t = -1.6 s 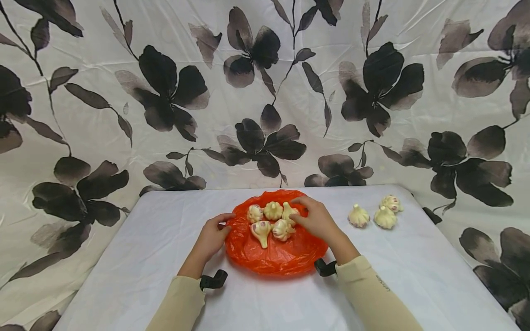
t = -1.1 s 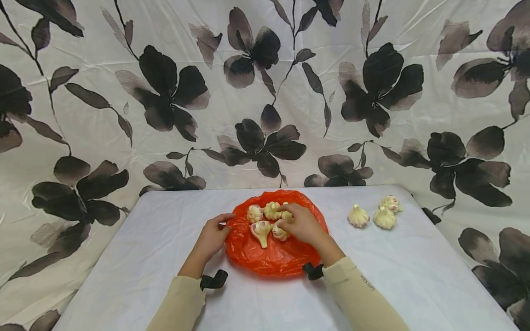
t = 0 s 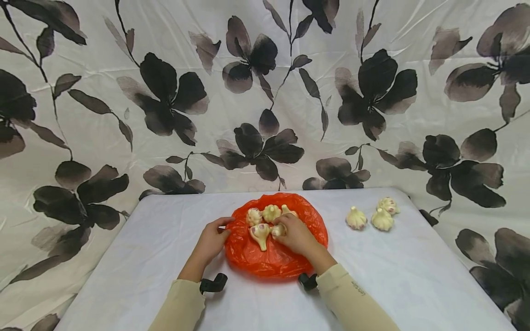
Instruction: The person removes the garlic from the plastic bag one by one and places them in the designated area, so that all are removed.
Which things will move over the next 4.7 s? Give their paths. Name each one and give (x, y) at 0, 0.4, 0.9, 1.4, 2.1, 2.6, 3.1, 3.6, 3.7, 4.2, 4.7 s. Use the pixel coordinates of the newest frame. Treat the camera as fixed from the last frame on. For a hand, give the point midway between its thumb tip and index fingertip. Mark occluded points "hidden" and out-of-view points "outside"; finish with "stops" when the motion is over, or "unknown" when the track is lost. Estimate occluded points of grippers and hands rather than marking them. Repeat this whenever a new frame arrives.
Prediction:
purple-streaked garlic bulb: (279, 231) (281, 230) (283, 227) (291, 221) (318, 211) (345, 210) (369, 216) (382, 229) (382, 230) (383, 233) (383, 234)
left hand: (226, 222) (227, 223) (228, 223) (228, 222) (227, 222) (224, 221) (217, 219) (211, 220) (211, 220) (216, 222) (217, 223)
right hand: (266, 229) (268, 229) (271, 226) (280, 220) (309, 208) (334, 206) (359, 211) (370, 226) (371, 227) stops

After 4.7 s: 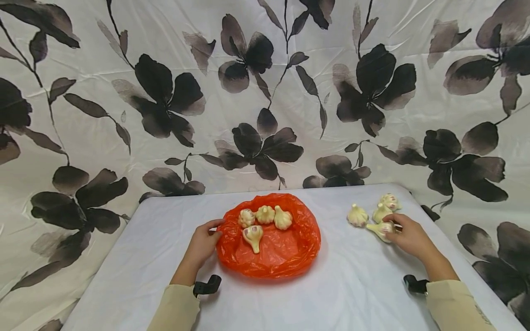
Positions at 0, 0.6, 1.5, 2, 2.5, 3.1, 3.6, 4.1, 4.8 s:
right hand: (374, 227) (372, 225) (344, 210) (316, 204) (294, 200) (277, 198) (268, 203) (268, 205) (265, 209)

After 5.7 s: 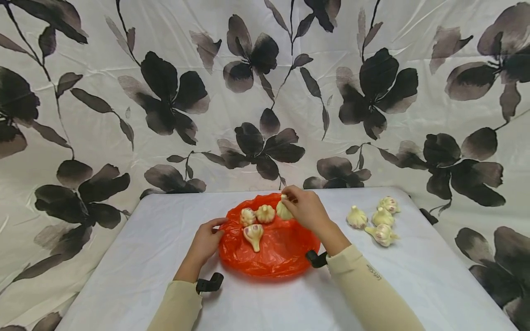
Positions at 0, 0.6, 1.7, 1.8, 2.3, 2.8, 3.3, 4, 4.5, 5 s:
pale yellow garlic bulb: (285, 209) (311, 208) (345, 218) (348, 220) (357, 229) (361, 233) stops
right hand: (274, 198) (302, 196) (338, 207) (341, 208) (352, 217) (355, 222) (358, 222) (353, 224) (350, 221) (336, 216)

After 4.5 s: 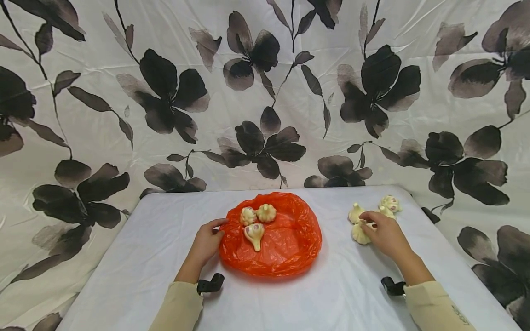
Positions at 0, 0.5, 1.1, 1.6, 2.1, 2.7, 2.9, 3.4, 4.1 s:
right hand: (351, 220) (337, 215) (317, 211) (298, 209) (283, 208) (263, 210) (258, 213) (249, 220) (244, 228)

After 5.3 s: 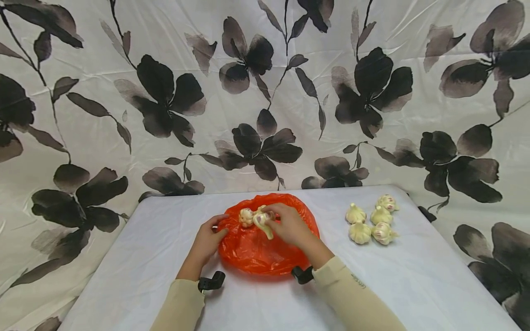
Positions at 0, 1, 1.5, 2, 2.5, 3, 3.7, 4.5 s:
long-stemmed garlic bulb: (263, 222) (309, 215) (332, 225) (354, 234) (370, 240) (378, 244) (381, 240) (382, 241)
right hand: (256, 216) (303, 209) (324, 219) (346, 226) (362, 232) (368, 236) (371, 230) (347, 218)

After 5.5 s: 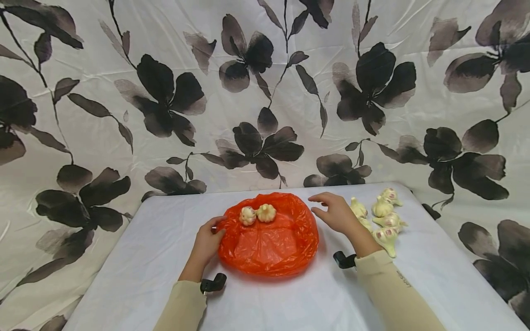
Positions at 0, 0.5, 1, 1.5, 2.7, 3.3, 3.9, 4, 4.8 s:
small round garlic bulb: (266, 212) (266, 212) (266, 212) (265, 213) (272, 207) (286, 198) (312, 188) (317, 187) (346, 183)
right hand: (302, 203) (281, 203) (266, 205) (258, 207) (264, 198) (280, 188) (307, 178) (312, 176) (342, 174)

